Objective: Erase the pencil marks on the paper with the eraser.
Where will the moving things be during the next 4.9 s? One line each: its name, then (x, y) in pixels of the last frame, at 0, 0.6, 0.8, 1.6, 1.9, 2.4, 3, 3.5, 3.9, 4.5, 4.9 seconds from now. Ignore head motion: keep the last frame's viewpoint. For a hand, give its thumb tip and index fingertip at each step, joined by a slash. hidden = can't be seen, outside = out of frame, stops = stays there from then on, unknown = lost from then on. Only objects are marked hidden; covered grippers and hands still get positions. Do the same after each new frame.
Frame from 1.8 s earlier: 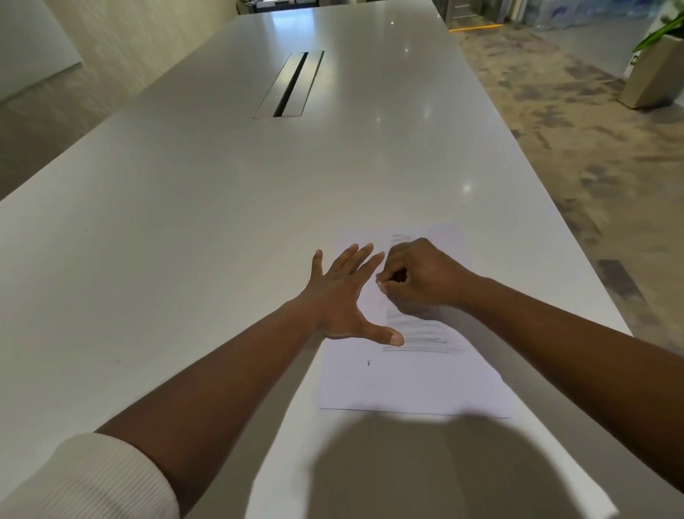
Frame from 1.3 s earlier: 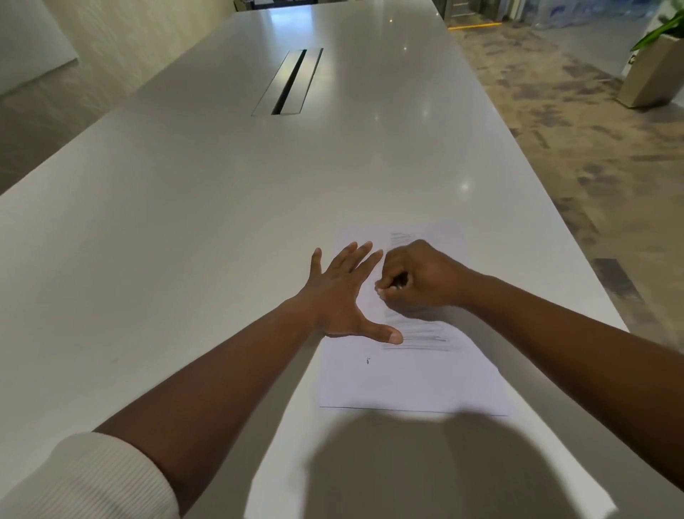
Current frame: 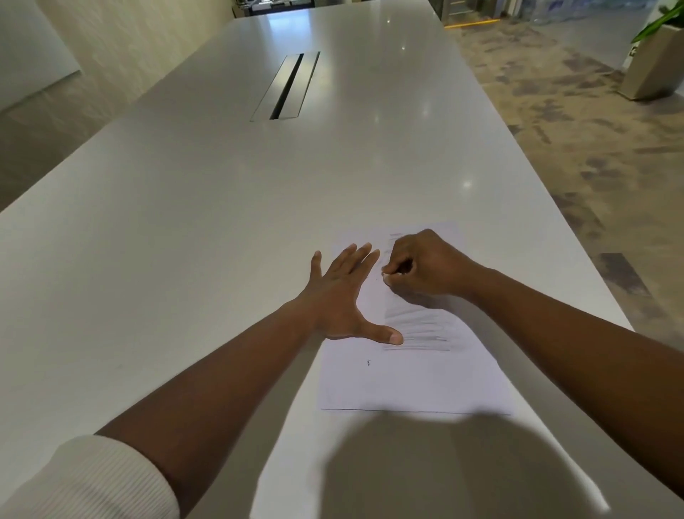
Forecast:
small white eraser: (385, 275) (384, 266) (389, 260) (392, 259) (390, 262) (395, 248) (390, 244) (386, 243) (383, 247) (395, 247) (390, 254)
left hand: (400, 337)/(377, 249) (400, 338)/(377, 248) (400, 338)/(377, 248) (416, 293)/(382, 232) stops
right hand: (387, 278)/(387, 277) (388, 266)/(387, 264) (393, 258)/(391, 255) (397, 261)/(396, 258) (394, 263)/(392, 263) (399, 245)/(399, 250) (393, 241)/(394, 245) (389, 240)/(391, 246) (387, 246)/(390, 250) (397, 243)/(398, 246) (396, 250)/(397, 256)

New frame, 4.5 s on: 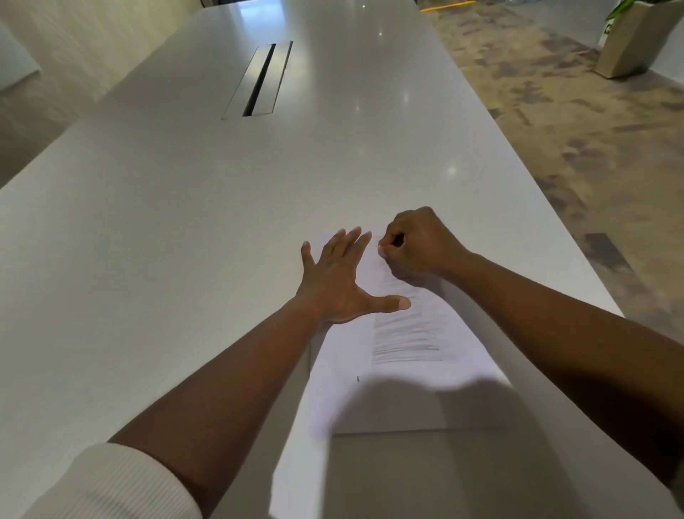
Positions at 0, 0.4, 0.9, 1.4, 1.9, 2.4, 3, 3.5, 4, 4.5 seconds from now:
small white eraser: (381, 250) (375, 258) (383, 239) (383, 237) (382, 237) (381, 235) (370, 243) (369, 239) (380, 239) (389, 243)
left hand: (406, 301)/(368, 231) (407, 301)/(367, 230) (407, 302)/(363, 229) (407, 302)/(364, 229) (408, 279)/(370, 220) (407, 281)/(371, 220) (407, 283)/(374, 220) (408, 282)/(374, 219) (406, 282)/(371, 220) (408, 288)/(370, 220)
right hand: (382, 247)/(383, 249) (382, 254)/(383, 260) (390, 234)/(389, 242) (387, 231)/(386, 238) (390, 231)/(390, 238) (386, 228)/(386, 235) (377, 239)/(377, 244) (376, 236)/(378, 244) (385, 233)/(383, 240) (394, 239)/(393, 242)

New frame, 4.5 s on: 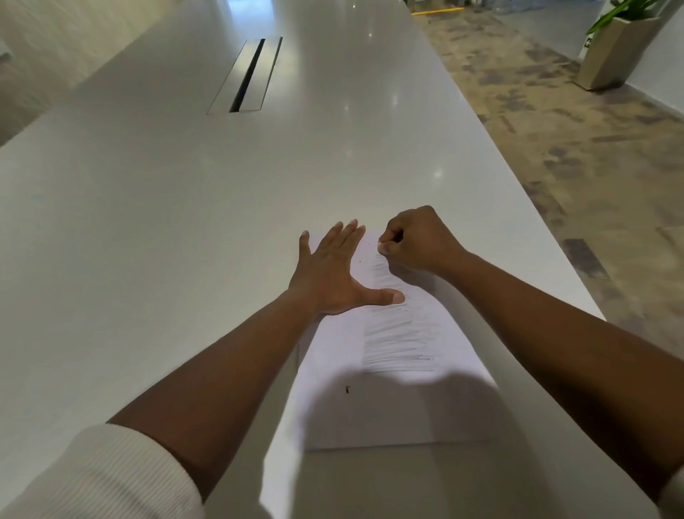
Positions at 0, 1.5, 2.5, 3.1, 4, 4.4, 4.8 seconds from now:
small white eraser: (381, 248) (363, 282) (366, 281) (382, 253) (383, 253) (368, 277) (371, 259)
left hand: (400, 295)/(361, 224) (396, 309)/(371, 227) (396, 308)/(369, 227) (399, 307)/(370, 226) (408, 299)/(382, 224) stops
right hand: (385, 245)/(384, 248) (368, 281)/(369, 283) (373, 278)/(373, 281) (384, 250)/(385, 250) (387, 250)/(389, 254) (376, 272)/(376, 277) (378, 259)/(380, 266)

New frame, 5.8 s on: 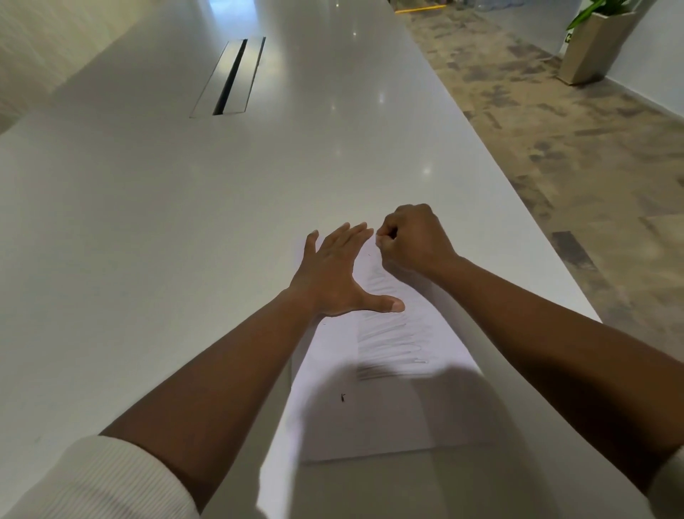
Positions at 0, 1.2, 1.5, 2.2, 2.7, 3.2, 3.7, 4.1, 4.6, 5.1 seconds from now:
small white eraser: (378, 242) (380, 244) (386, 247) (371, 273) (375, 263) (389, 245) (389, 249) (375, 281) (377, 288) (377, 277)
right hand: (384, 236)/(381, 241) (384, 240)/(383, 243) (390, 244)/(388, 247) (377, 273)/(377, 279) (379, 264)/(380, 271) (391, 243)/(391, 244) (395, 247)/(392, 251) (380, 277)/(381, 281) (383, 287)/(385, 289) (382, 273)/(383, 278)

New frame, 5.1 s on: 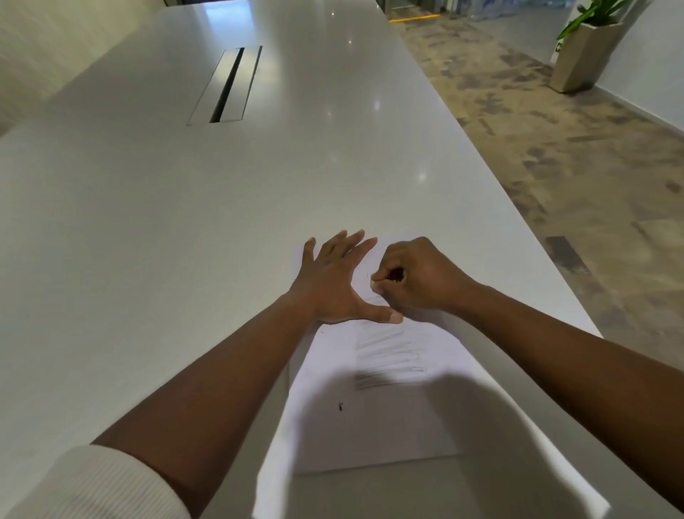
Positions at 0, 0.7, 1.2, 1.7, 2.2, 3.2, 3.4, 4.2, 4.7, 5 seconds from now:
small white eraser: (374, 285) (369, 261) (378, 277) (376, 284) (373, 294) (374, 275) (380, 273) (385, 271) (382, 274) (360, 319)
left hand: (398, 316)/(375, 237) (400, 315)/(369, 234) (399, 316)/(371, 235) (398, 316)/(376, 237) (395, 316)/(377, 238) (398, 317)/(377, 237) (399, 318)/(377, 236) (397, 329)/(377, 245) (392, 340)/(371, 252) (387, 343)/(372, 253)
right hand: (380, 281)/(380, 285) (375, 261)/(375, 266) (381, 279)/(382, 280) (380, 284)/(382, 283) (379, 290)/(378, 294) (378, 273)/(379, 275) (385, 273)/(385, 274) (390, 266)/(389, 270) (388, 268)/(386, 274) (366, 315)/(368, 321)

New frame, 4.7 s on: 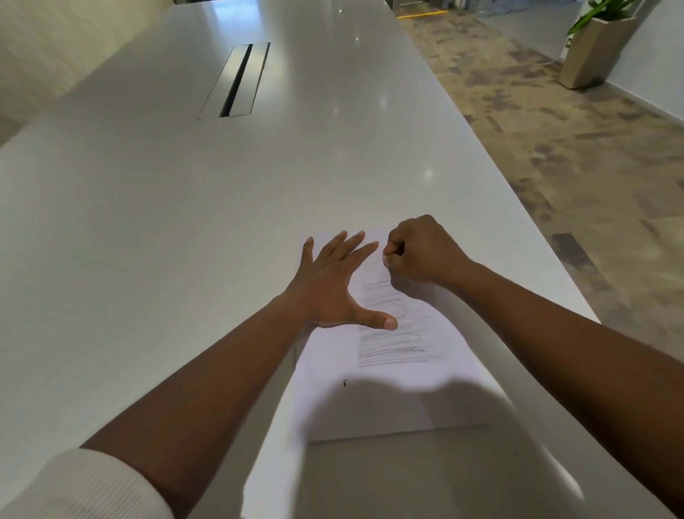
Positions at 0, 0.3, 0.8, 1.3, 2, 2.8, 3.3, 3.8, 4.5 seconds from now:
small white eraser: (386, 260) (364, 302) (359, 300) (358, 297) (369, 297) (394, 256) (394, 262) (373, 296) (376, 281)
right hand: (391, 254)/(389, 260) (369, 297)/(372, 304) (367, 297)/(365, 304) (368, 294)/(368, 298) (377, 291)/(378, 297) (400, 255)/(398, 259) (399, 260)/(399, 263) (381, 291)/(381, 294) (381, 277)/(383, 281)

